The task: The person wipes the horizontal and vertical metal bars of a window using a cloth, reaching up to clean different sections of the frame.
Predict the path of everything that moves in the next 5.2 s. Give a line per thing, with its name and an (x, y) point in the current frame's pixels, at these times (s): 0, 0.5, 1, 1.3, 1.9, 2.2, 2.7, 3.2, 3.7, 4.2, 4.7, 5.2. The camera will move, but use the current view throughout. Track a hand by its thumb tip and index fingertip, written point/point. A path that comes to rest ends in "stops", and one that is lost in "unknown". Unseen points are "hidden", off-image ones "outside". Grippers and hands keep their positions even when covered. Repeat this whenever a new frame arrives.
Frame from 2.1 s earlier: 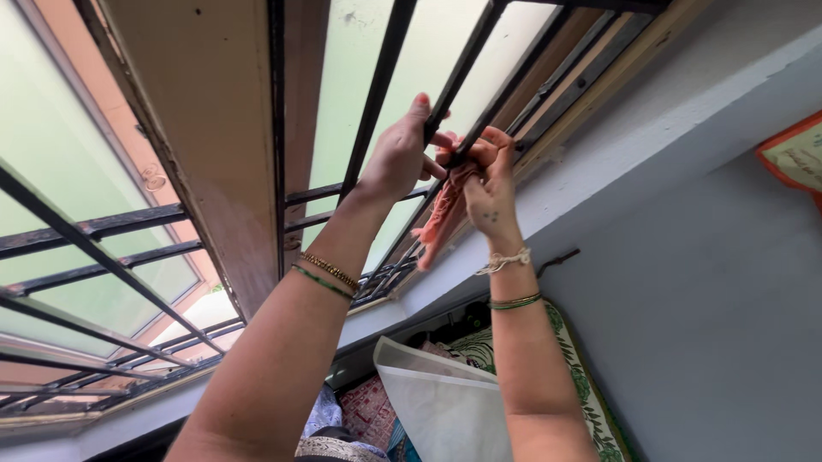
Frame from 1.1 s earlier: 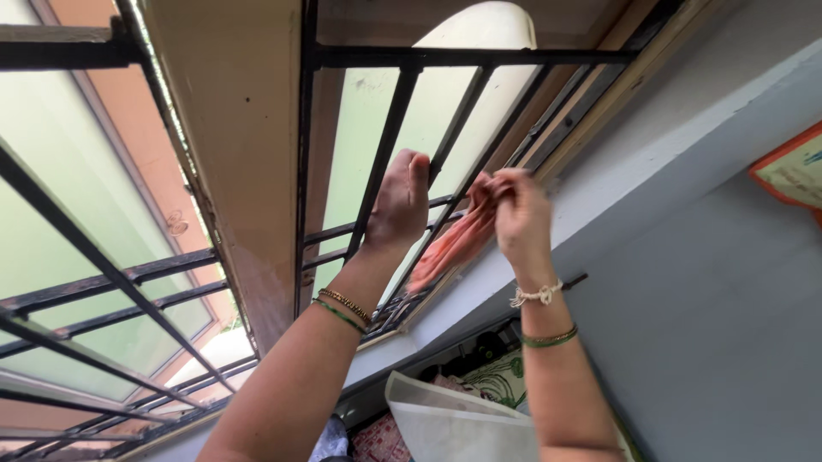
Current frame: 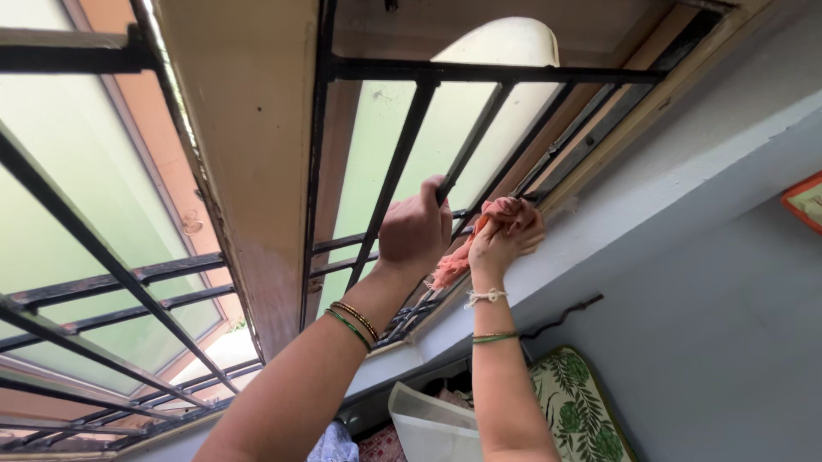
orange cloth: (478, 234) (475, 248) (470, 259) (470, 269) (482, 266) (438, 293) (434, 293) (489, 290) (486, 265) (474, 281) (465, 273) (486, 250)
left hand: (442, 199)/(438, 181) (442, 202)/(435, 178) (440, 203)/(432, 181) (440, 201)/(433, 175) (439, 201)/(430, 177) (440, 203)/(431, 176) (443, 209)/(434, 179) (468, 278)/(467, 233) (435, 258)/(461, 221) stops
right hand: (502, 208)/(510, 208) (510, 211)/(510, 194) (491, 242)/(496, 221) (492, 236)/(489, 222) (513, 254)/(513, 240) (457, 255)/(467, 229) (458, 245)/(473, 220) (528, 250)/(529, 245) (513, 204)/(521, 202) (489, 222)/(476, 221) (493, 228)/(483, 223) (512, 211)/(512, 194)

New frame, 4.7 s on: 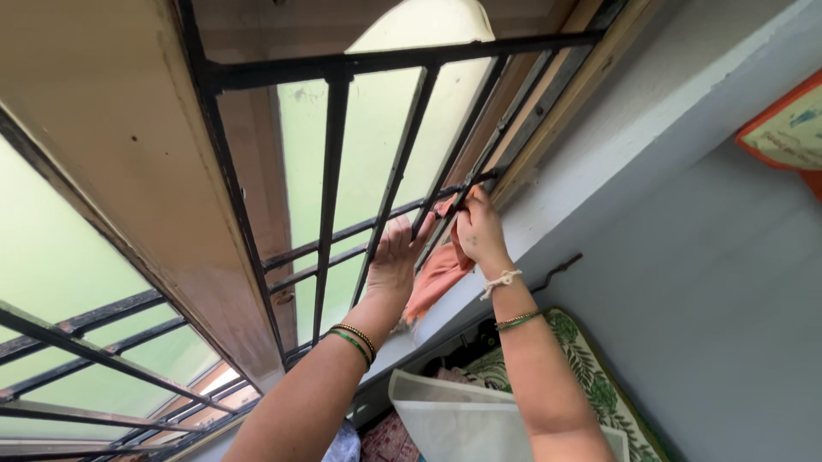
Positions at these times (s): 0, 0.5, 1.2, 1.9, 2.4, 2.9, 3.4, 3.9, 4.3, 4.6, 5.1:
orange cloth: (442, 263) (458, 237) (464, 239) (431, 260) (441, 291) (408, 304) (421, 299) (429, 309) (391, 342) (403, 313) (439, 305)
left hand: (403, 254)/(427, 214) (404, 254)/(426, 214) (416, 263)/(429, 218) (407, 254)/(425, 214) (413, 266)/(426, 219) (406, 265)/(401, 234) (394, 257)/(396, 228) (399, 290)/(387, 244) (393, 291)/(390, 245) (389, 293)/(390, 244) (381, 293)/(396, 245)
right hand: (462, 213)/(452, 210) (477, 194)/(474, 177) (482, 213)/(474, 181) (449, 237)/(453, 201) (464, 235)/(471, 197) (419, 262)/(414, 221) (436, 246)/(428, 215) (434, 263)/(430, 218) (398, 278)/(393, 229) (400, 277)/(400, 230) (447, 255)/(427, 225)

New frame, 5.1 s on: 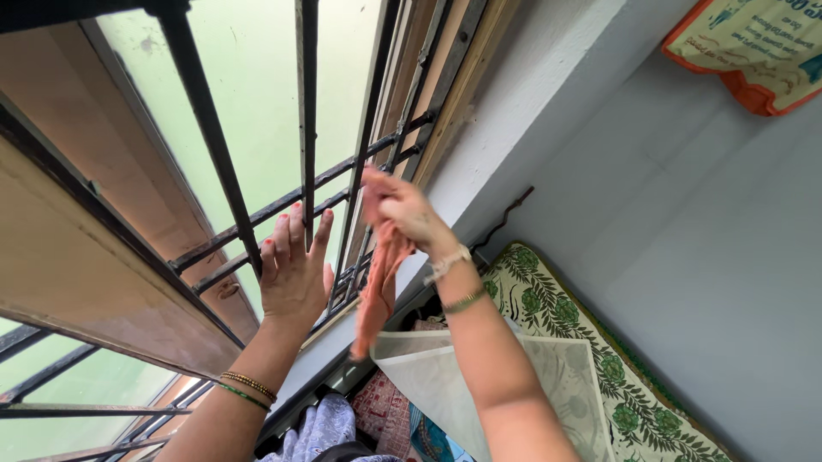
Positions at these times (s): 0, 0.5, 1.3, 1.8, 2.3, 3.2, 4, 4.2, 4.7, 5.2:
orange cloth: (383, 266) (362, 248) (296, 238) (327, 253) (335, 243) (302, 259) (262, 258) (254, 246) (286, 262) (314, 276)
left hand: (320, 264)/(323, 211) (326, 263)/(327, 213) (312, 295)/(281, 260) (319, 292)/(300, 235) (319, 289)/(305, 244) (273, 289)/(271, 284) (286, 321)/(272, 303) (293, 342)/(256, 311) (293, 333)/(252, 302) (287, 300)/(266, 260)
right hand: (381, 212)/(353, 182) (370, 210)/(348, 194) (314, 210)/(327, 188) (339, 214)/(338, 185) (346, 208)/(346, 180) (302, 235)/(302, 222) (277, 263)/(264, 242) (261, 268)/(247, 245) (255, 271)/(240, 246) (302, 229)/(295, 215)

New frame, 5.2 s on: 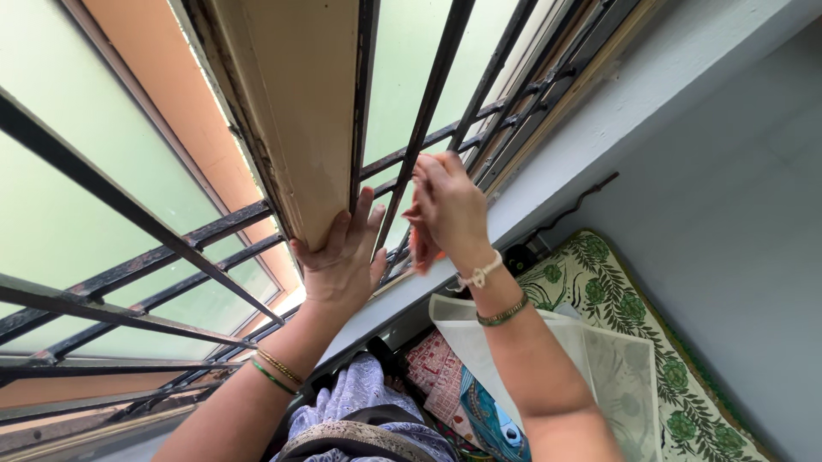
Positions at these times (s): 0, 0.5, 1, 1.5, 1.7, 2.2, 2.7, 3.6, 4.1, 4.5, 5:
orange cloth: (423, 231) (407, 228) (414, 222) (410, 226) (440, 241) (431, 266) (454, 246) (431, 209) (430, 206) (426, 199) (419, 195)
left hand: (383, 249)/(374, 207) (384, 241)/(369, 206) (382, 252)/(372, 210) (393, 259)/(376, 215) (416, 279)/(401, 232) (436, 237)/(438, 233) (425, 223)/(392, 183) (418, 228)/(371, 163) (418, 233)/(369, 163) (423, 234)/(371, 158) (404, 225)/(370, 160)
right hand: (419, 182)/(415, 167) (411, 196)/(388, 152) (427, 193)/(405, 152) (436, 201)/(421, 181) (458, 215)/(454, 206) (479, 223)/(484, 211) (482, 173)/(477, 174) (447, 165)/(434, 150) (451, 156)/(450, 147) (436, 172)/(436, 157) (434, 155)/(440, 158)

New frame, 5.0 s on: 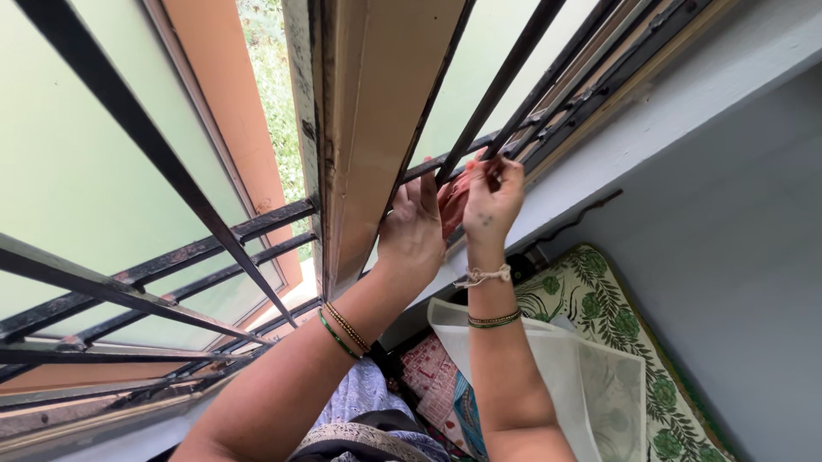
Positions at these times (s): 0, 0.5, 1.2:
orange cloth: (457, 196) (442, 263) (465, 219)
right hand: (476, 159)/(482, 162) (456, 202)/(465, 179) (477, 193)/(477, 185)

